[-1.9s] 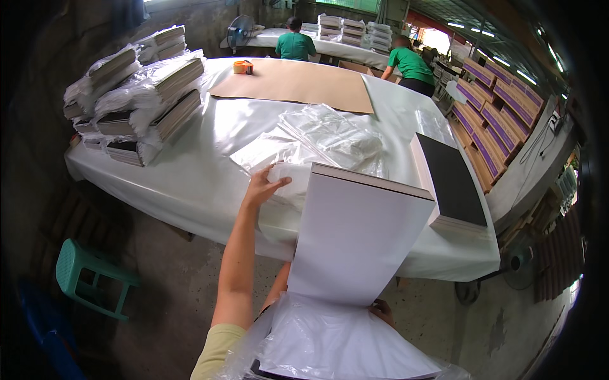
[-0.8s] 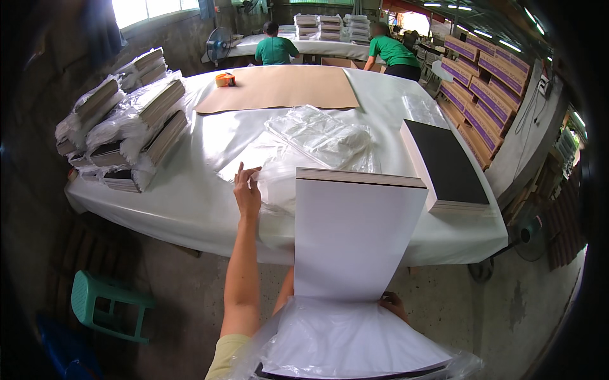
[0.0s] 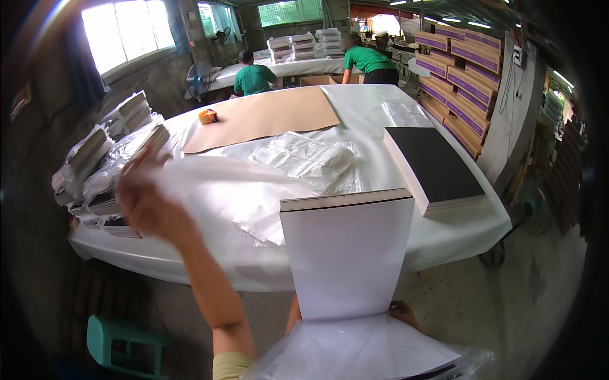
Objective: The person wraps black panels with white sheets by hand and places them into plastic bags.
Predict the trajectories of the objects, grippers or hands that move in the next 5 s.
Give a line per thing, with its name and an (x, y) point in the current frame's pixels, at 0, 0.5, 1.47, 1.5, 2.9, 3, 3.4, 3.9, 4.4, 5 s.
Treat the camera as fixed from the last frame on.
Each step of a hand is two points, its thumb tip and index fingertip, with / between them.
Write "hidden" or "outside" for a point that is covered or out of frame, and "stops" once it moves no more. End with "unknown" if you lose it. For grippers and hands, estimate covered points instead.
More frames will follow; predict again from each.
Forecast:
clear plastic bag: (228, 185) (324, 249) (339, 286) (342, 288) (370, 305) (372, 294) (376, 292) (318, 303) (366, 287) (346, 286)
left hand: (148, 177)/(138, 165) (378, 295)/(373, 295) (361, 254)/(343, 268) (360, 254)/(341, 269) (366, 284)/(365, 272) (372, 297)/(370, 264) (306, 323)/(316, 311) (274, 294)/(277, 274) (300, 313)/(314, 302) (267, 315)/(299, 264)
right hand: (389, 314)/(391, 304) (413, 314)/(414, 273) (370, 277)/(400, 236) (376, 270)/(399, 236) (389, 262)/(387, 266) (388, 257)/(386, 264) (437, 232)/(431, 241) (359, 311)/(350, 297) (419, 259)/(406, 255) (410, 263)/(398, 254)

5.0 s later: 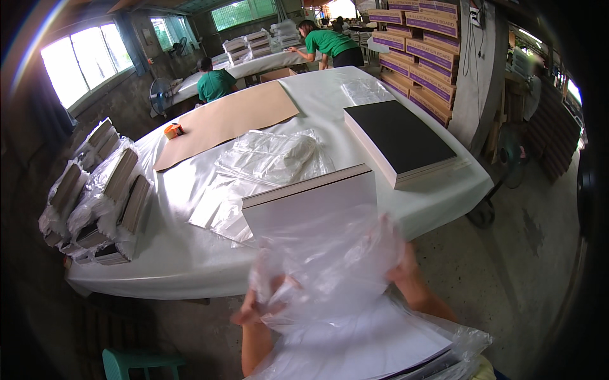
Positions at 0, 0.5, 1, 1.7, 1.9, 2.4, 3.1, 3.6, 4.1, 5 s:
clear plastic bag: (324, 271) (351, 259) (361, 261) (316, 285) (307, 252) (280, 239) (270, 274) (310, 310) (349, 304) (350, 348)
black and white panel: (316, 236) (316, 236) (316, 236) (316, 236) (319, 247) (320, 254) (308, 281) (334, 301) (345, 308) (352, 348)
left hand: (247, 309)/(270, 256) (256, 279)/(270, 266) (258, 313)/(285, 260) (251, 267)/(243, 238) (243, 244)/(235, 206) (237, 253)/(240, 228) (272, 267)/(276, 250) (297, 302)/(299, 290) (290, 305)/(288, 300) (254, 295)/(249, 290)
right hand: (387, 238)/(373, 231) (419, 240)/(406, 248) (420, 240)/(396, 223) (380, 241)/(374, 215) (382, 201)/(379, 175) (387, 199)/(385, 180) (419, 230)/(407, 198) (427, 263)/(404, 237) (393, 292)/(390, 278) (375, 292)/(379, 273)

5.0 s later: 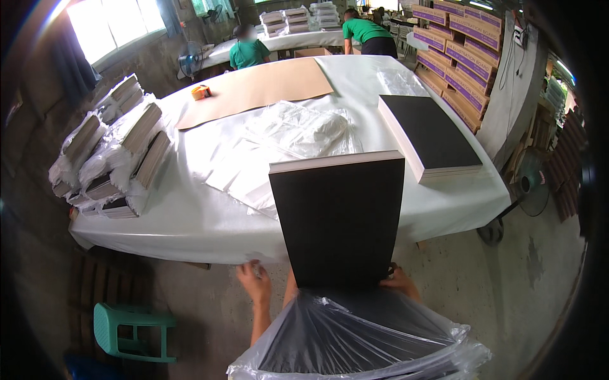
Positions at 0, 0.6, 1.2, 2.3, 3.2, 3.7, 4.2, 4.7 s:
clear plastic bag: (249, 182) (249, 182) (255, 188) (237, 231) (335, 261) (339, 247) (330, 254) (336, 259)
clear plastic bag: hidden hidden hidden (239, 233) (331, 277) (332, 267) (294, 268) (271, 263)
left hand: (260, 267)/(256, 261) (262, 194)/(259, 184) (236, 183)/(235, 177) (301, 289)/(305, 273) (346, 231)/(347, 237) (336, 224)/(329, 230) (232, 233)/(241, 233) (229, 230)/(219, 225)
right hand: (379, 284)/(386, 265) (383, 282)/(387, 267) (384, 282)/(389, 268) (390, 280)/(397, 258) (364, 227)/(378, 185) (364, 217)/(362, 201) (388, 206)/(390, 192) (370, 218)/(371, 215)

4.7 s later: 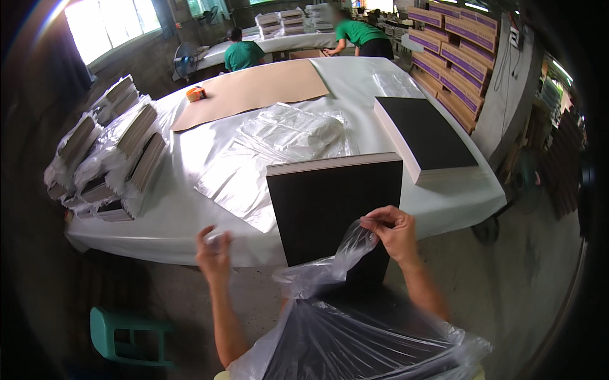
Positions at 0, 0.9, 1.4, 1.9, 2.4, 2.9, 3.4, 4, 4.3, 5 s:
clear plastic bag: (333, 261) (342, 265) (345, 266) (350, 273) (356, 267) (311, 273) (362, 262) (323, 261) (360, 258) (330, 250)
clear plastic bag: (266, 266) (280, 268) (280, 269) (279, 275) hidden hidden hidden hidden hidden (269, 299)
left hand: (224, 233)/(214, 228) (349, 239)/(341, 236) (349, 233)/(347, 237) (360, 278)/(357, 254) (290, 309)/(294, 302) (234, 305)/(262, 242) (294, 280)/(303, 281) (249, 290)/(273, 235) (304, 301)/(307, 300) (268, 257)/(264, 239)
right hand: (366, 220)/(367, 217) (363, 231)/(365, 224) (362, 234)/(361, 236) (375, 228)/(375, 230) (426, 202)/(419, 206) (370, 282)/(357, 271) (434, 215)/(400, 205) (401, 218)/(390, 222) (434, 227)/(398, 211) (390, 233)/(392, 204)

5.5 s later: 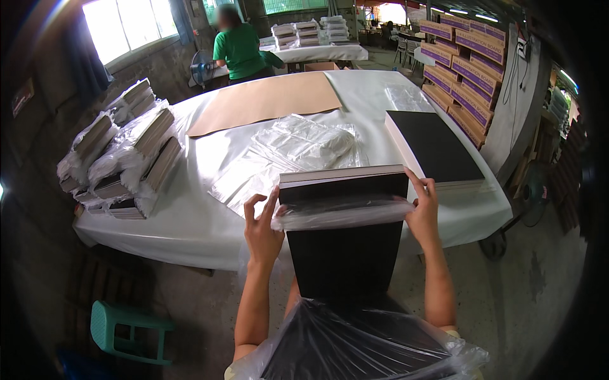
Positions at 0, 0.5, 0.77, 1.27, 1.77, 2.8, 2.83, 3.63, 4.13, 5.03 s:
clear plastic bag: (343, 214) (344, 219) (350, 242) (357, 286) (356, 343) stops
clear plastic bag: (271, 266) (266, 269) (267, 293) hidden hidden (294, 268) (308, 269) (340, 269) (342, 275) (342, 285)
black and white panel: (343, 239) (344, 252) (348, 266) (357, 289) (357, 340) (354, 347) stops
left hand: (278, 212)/(277, 188) (262, 223)/(269, 223) (298, 235)/(307, 233) (297, 290)/(301, 276) (296, 292)/(294, 289) (260, 224)/(303, 181) (267, 226)/(307, 182) (340, 232)/(340, 221) (327, 239)/(333, 230) (256, 303)/(271, 292)
right hand: (402, 200)/(409, 168) (422, 200)/(427, 199) (438, 223)/(439, 213) (407, 288)/(402, 280) (385, 294)/(386, 285) (365, 265)/(364, 223) (359, 267)/(358, 219) (353, 236)/(353, 233) (363, 235)/(361, 246) (426, 209)/(410, 214)

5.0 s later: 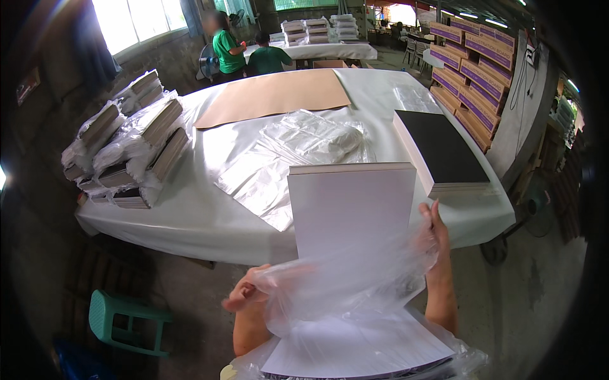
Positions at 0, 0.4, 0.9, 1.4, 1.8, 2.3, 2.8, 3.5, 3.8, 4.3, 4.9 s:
clear plastic bag: (347, 280) (342, 272) (334, 269) (351, 261) (374, 260) (348, 209) (350, 210) (359, 233) (359, 262) (352, 315) (354, 339)
black and white panel: (352, 223) (352, 223) (352, 223) (352, 223) (352, 223) (354, 239) (357, 239) (360, 259) (365, 271) (354, 314) (354, 337)
left hand: (260, 298)/(275, 286) (263, 296)/(287, 279) (245, 252)/(265, 233) (308, 314)/(320, 265) (325, 307)/(333, 292) (283, 213)/(278, 203) (273, 218)/(281, 187) (306, 221)/(315, 220) (311, 257)/(318, 253) (300, 289)/(303, 288) (289, 282)/(288, 282)
right hand: (432, 207)/(416, 211) (431, 229)/(415, 227) (411, 275)/(381, 251) (399, 235)/(404, 230) (433, 207)/(435, 196) (413, 188)/(423, 169) (415, 196)/(424, 180) (448, 221)/(438, 197) (434, 252)/(427, 225) (402, 281)/(399, 279) (388, 290)/(390, 285)

